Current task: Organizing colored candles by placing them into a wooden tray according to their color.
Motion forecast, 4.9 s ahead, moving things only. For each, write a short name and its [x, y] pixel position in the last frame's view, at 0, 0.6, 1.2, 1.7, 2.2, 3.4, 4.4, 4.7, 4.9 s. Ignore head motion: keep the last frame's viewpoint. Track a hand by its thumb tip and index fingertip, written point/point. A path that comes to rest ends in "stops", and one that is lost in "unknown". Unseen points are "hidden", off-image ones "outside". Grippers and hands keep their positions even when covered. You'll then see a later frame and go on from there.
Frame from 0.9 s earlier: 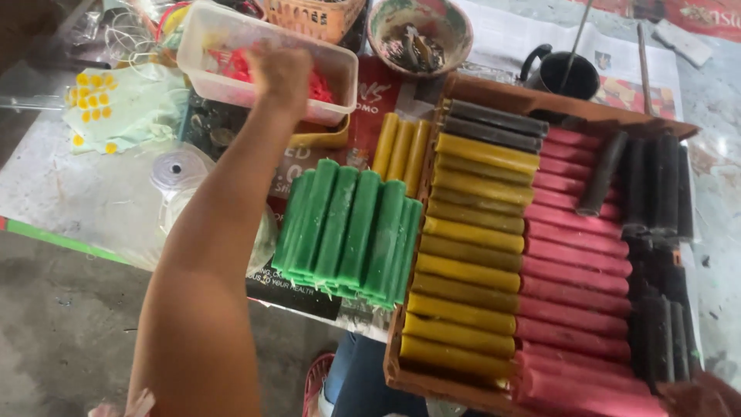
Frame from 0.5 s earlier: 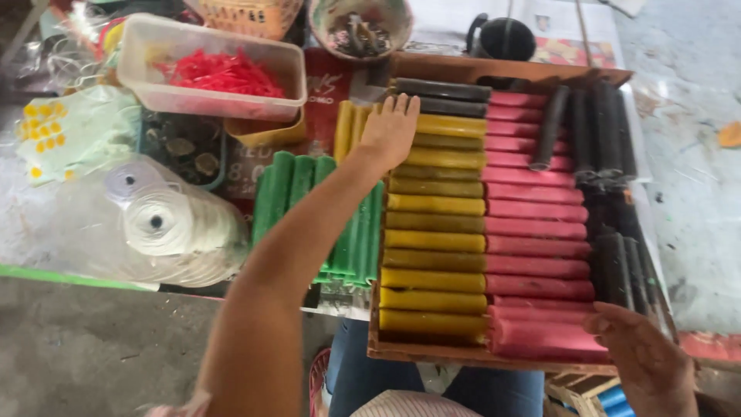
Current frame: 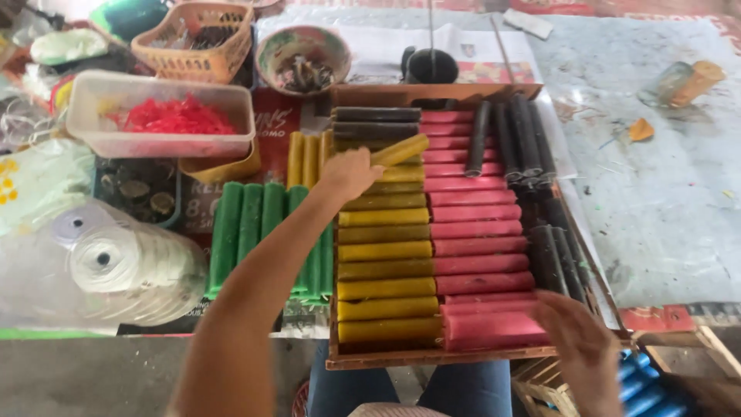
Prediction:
yellow candle: [391, 154] [443, 273] [453, 269] [453, 279] [395, 176] [316, 159] stops
yellow candle: hidden hidden hidden hidden hidden [418, 197] [427, 284] [356, 170] [288, 129]
left hand: [383, 168]/[364, 163] [419, 282]/[437, 299] [430, 273]/[450, 291] [435, 281]/[451, 301] [387, 207]/[387, 180] [415, 222]/[395, 206] [426, 330]/[438, 332] [333, 213]/[361, 219] [291, 146]/[286, 153]
right hand: [541, 313]/[541, 296] [461, 231]/[453, 213] [432, 256]/[477, 219] [490, 229]/[472, 216] [470, 215]/[469, 193] [439, 259]/[422, 238] [440, 221]/[433, 233] [491, 194]/[486, 197] [507, 220]/[501, 213]

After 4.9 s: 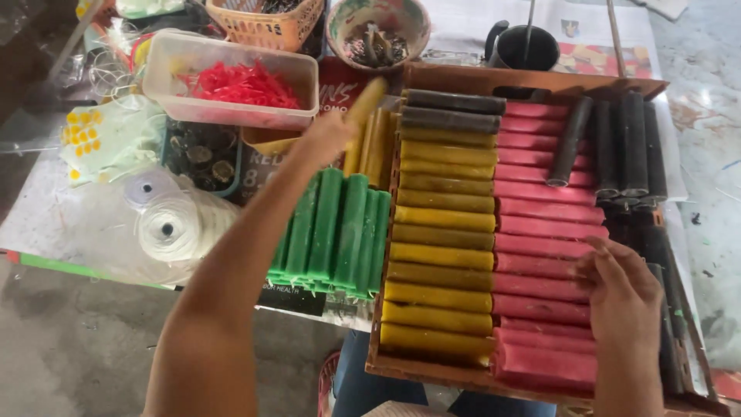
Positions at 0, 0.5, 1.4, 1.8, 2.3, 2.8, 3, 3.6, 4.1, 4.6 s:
yellow candle: [359, 114] [344, 127] [347, 135] stops
yellow candle: hidden hidden [521, 245] [497, 280] [512, 300] [351, 117] [361, 130] [364, 139] stops
yellow candle: hidden hidden [450, 137] [450, 137] [450, 137] [450, 137] [450, 137] [465, 147] [483, 201] [512, 306]
black candle: [449, 120] [449, 120] [449, 120] [449, 120] [449, 120] [449, 120] [449, 120] [455, 128] [458, 140] [458, 140]
left hand: [357, 129]/[350, 136] [332, 147]/[331, 148] [481, 260]/[480, 262] [457, 279]/[488, 298] [494, 315]/[501, 295] [349, 130]/[334, 125] [352, 147]/[345, 142] [429, 158]/[409, 150] [482, 206]/[468, 204] [482, 311]/[500, 299]
right hand: [600, 253]/[593, 242] [613, 265]/[604, 254] [457, 288]/[442, 250] [531, 267]/[518, 258] [550, 238]/[528, 232] [552, 255]/[540, 259] [560, 252]/[544, 260] [553, 269]/[541, 266] [523, 286]/[516, 276] [552, 238]/[546, 214]

